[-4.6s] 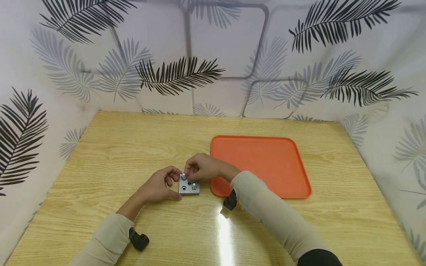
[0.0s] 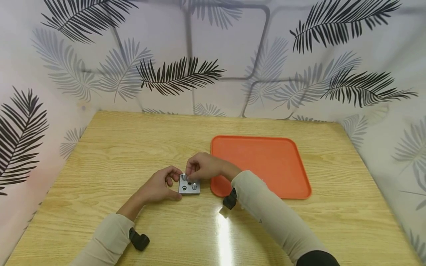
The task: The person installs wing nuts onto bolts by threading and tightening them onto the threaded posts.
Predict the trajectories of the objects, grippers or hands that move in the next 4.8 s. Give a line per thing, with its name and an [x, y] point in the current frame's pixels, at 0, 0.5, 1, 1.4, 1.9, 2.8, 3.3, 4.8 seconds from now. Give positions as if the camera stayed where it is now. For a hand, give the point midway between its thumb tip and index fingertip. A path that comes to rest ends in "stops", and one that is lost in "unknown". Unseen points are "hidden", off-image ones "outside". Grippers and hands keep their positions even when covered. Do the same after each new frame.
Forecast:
right hand: [192, 174] [188, 175] [187, 173] [188, 174] [188, 175] [188, 173] [221, 160] [245, 181]

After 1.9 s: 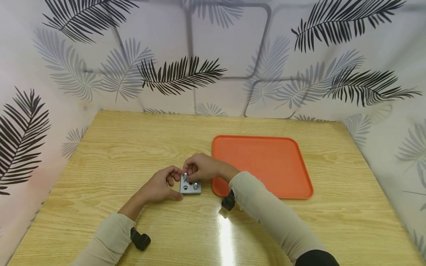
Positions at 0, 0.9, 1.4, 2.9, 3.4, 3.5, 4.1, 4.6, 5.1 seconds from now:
silver wing nut: hidden hidden [253, 188] [248, 182] [229, 177] [224, 177] [195, 182] stops
right hand: [189, 175] [189, 173] [222, 160] [247, 181] [230, 179] [225, 177] [197, 181] stops

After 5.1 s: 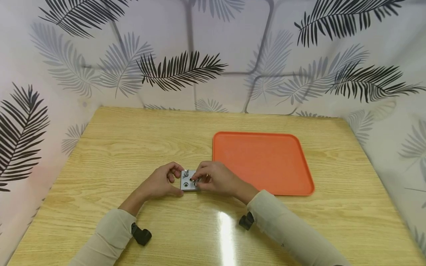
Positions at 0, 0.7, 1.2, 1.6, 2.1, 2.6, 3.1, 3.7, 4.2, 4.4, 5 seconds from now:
right hand: [197, 179] [194, 177] [196, 178] [199, 177] [200, 170] [200, 175] [197, 177] [200, 179] [199, 173] [198, 175] [198, 178]

